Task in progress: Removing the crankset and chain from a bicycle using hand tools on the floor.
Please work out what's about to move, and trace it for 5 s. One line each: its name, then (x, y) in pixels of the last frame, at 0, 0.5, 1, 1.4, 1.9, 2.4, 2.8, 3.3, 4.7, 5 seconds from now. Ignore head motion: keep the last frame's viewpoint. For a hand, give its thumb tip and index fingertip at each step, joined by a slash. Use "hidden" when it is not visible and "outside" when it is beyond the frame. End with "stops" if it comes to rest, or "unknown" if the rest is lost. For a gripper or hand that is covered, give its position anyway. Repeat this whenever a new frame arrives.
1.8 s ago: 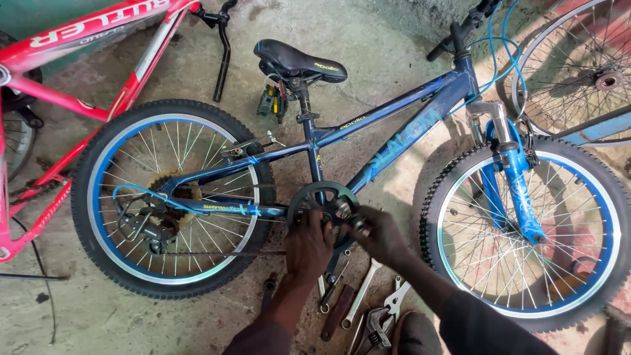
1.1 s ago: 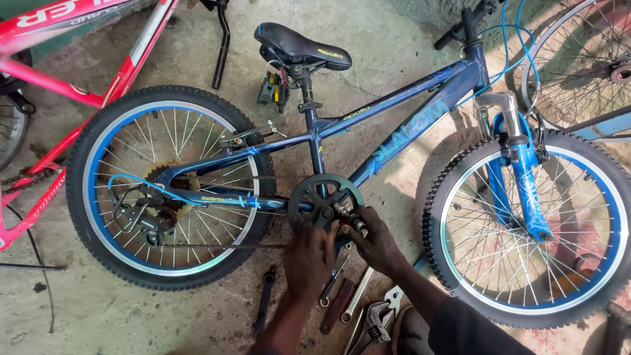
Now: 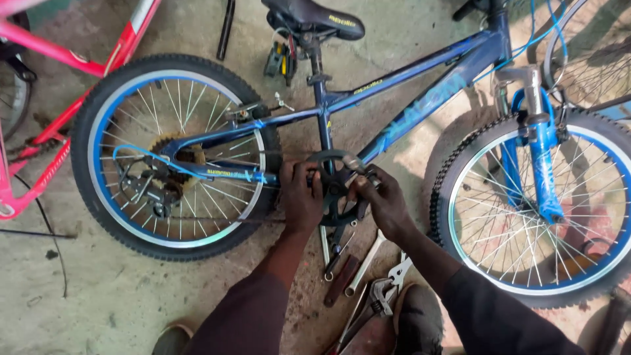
crank puller with silver socket and black handle: (363, 173) (349, 172) (354, 173) (358, 175) stops
left hand: (314, 169)/(314, 162) (315, 161)/(316, 158) (390, 147)/(395, 140) (411, 156)/(419, 156) (332, 194)/(331, 190) (330, 183)/(334, 174) (344, 175)/(326, 191) (346, 178)/(331, 172) (340, 177)/(324, 173) (364, 249)/(355, 236)
right hand: (358, 179)/(357, 190) (349, 183)/(356, 175) (360, 174)/(363, 170) (366, 174)/(377, 175) (355, 173)/(359, 186) stops

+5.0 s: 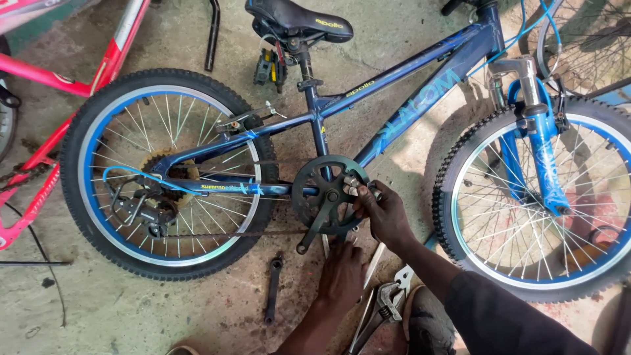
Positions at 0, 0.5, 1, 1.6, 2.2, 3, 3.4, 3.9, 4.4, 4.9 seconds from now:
small thin black-handled screwdriver: (346, 265) (355, 265) hidden hidden hidden hidden hidden hidden hidden (359, 268)
left hand: (366, 263)/(357, 250) (345, 273)/(347, 267) (311, 256)/(307, 249) (354, 246)/(352, 236) (339, 201)/(332, 185) (341, 194)/(325, 188) (343, 193)/(332, 197) (345, 194)/(323, 192) (345, 196)/(325, 185) (356, 260)/(354, 253)

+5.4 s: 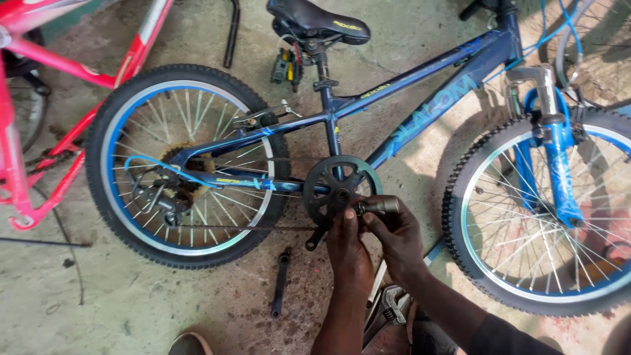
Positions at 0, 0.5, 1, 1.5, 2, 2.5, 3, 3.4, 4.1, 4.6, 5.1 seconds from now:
crank puller with silver socket and black handle: (376, 206) (365, 220) (356, 214) (354, 206) (349, 212) (345, 208) (348, 207) stops
left hand: (350, 215)/(361, 203) (342, 203)/(355, 212) (347, 211)/(352, 217) (345, 202)/(351, 209) (347, 217)/(342, 202) (347, 211)/(345, 194) (348, 212)/(345, 194) (349, 209)/(346, 194) (345, 208)/(342, 195) stops
right hand: (365, 221)/(367, 213) (357, 229)/(355, 216) (345, 222)/(353, 213) (356, 225)/(360, 194) (352, 218)/(347, 196) (345, 217)/(349, 196) (346, 217)/(352, 197) (349, 215)/(354, 195) (353, 212)/(353, 194) (353, 205)/(356, 198) (360, 216)/(366, 202)

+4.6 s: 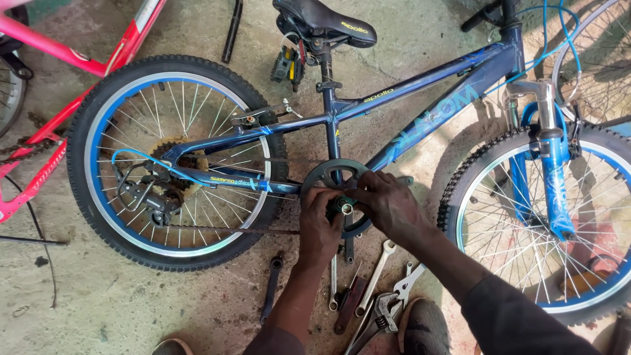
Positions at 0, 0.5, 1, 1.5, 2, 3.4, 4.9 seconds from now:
crank puller with silver socket and black handle: (347, 208) (348, 208) (342, 218) (334, 209) hidden (336, 209) (353, 209)
left hand: (342, 208)/(341, 192) (339, 207)/(342, 192) (303, 236)/(300, 242) (291, 218)/(290, 255) (380, 165)/(355, 146) (325, 255)/(313, 236) (331, 225)/(318, 224)
right hand: (350, 205)/(353, 198) (356, 216)/(362, 203) (332, 255)/(328, 241) (318, 256)/(319, 242) (399, 208)/(390, 205) (305, 240)/(306, 243) (363, 229)/(377, 223)

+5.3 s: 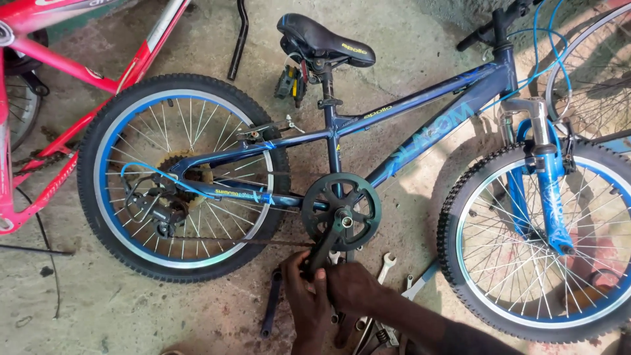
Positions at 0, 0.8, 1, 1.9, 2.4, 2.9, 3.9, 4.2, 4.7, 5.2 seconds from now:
crank puller with silver socket and black handle: (340, 229) (343, 208) (344, 212) (349, 230) (349, 229) (348, 227) (333, 215) (341, 213) (351, 208) (353, 222)
left hand: (316, 266)/(309, 251) (324, 177)/(313, 154) (321, 174)/(316, 153) (316, 240)/(317, 238) (321, 253)/(320, 244) (328, 257)/(321, 245) (291, 211)/(274, 196) (325, 171)/(311, 154) (311, 183)/(327, 175) (328, 246)/(323, 240)
right hand: (326, 292)/(331, 289) (372, 185)/(360, 170) (334, 173)/(324, 145) (360, 294)/(351, 286) (359, 256)/(365, 256) (346, 250)/(351, 262) (324, 283)/(316, 246) (322, 292)/(314, 252) (351, 234)/(354, 228) (363, 240)/(372, 210)

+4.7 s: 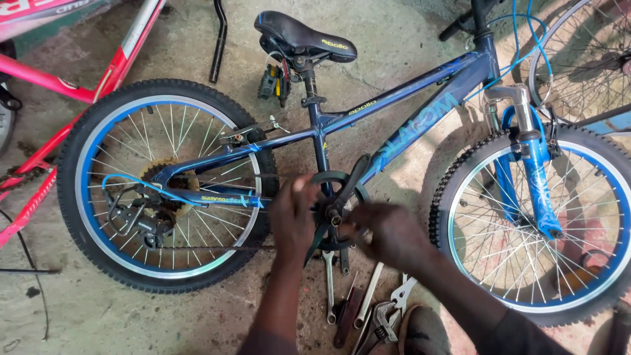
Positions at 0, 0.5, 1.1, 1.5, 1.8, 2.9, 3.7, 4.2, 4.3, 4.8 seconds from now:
crank puller with silver socket and black handle: (340, 208) (344, 221) (335, 224) (328, 227) (324, 212) (343, 207) (345, 217) stops
left hand: (297, 186)/(313, 176) (320, 247)/(315, 241) (307, 257)/(309, 249) (308, 273)/(296, 254) (276, 211)/(258, 199) (322, 243)/(319, 246) (322, 243)/(321, 248) (326, 242)/(320, 247) (328, 243)/(326, 252) (320, 230)/(325, 246)
right hand: (341, 235)/(344, 228) (355, 238)/(363, 208) (342, 260)/(341, 255) (320, 273)/(316, 259) (318, 277)/(306, 251) (355, 198)/(367, 182) (355, 226)/(373, 229) (345, 227)/(359, 217) (346, 226)/(359, 223) (345, 218)/(350, 227)

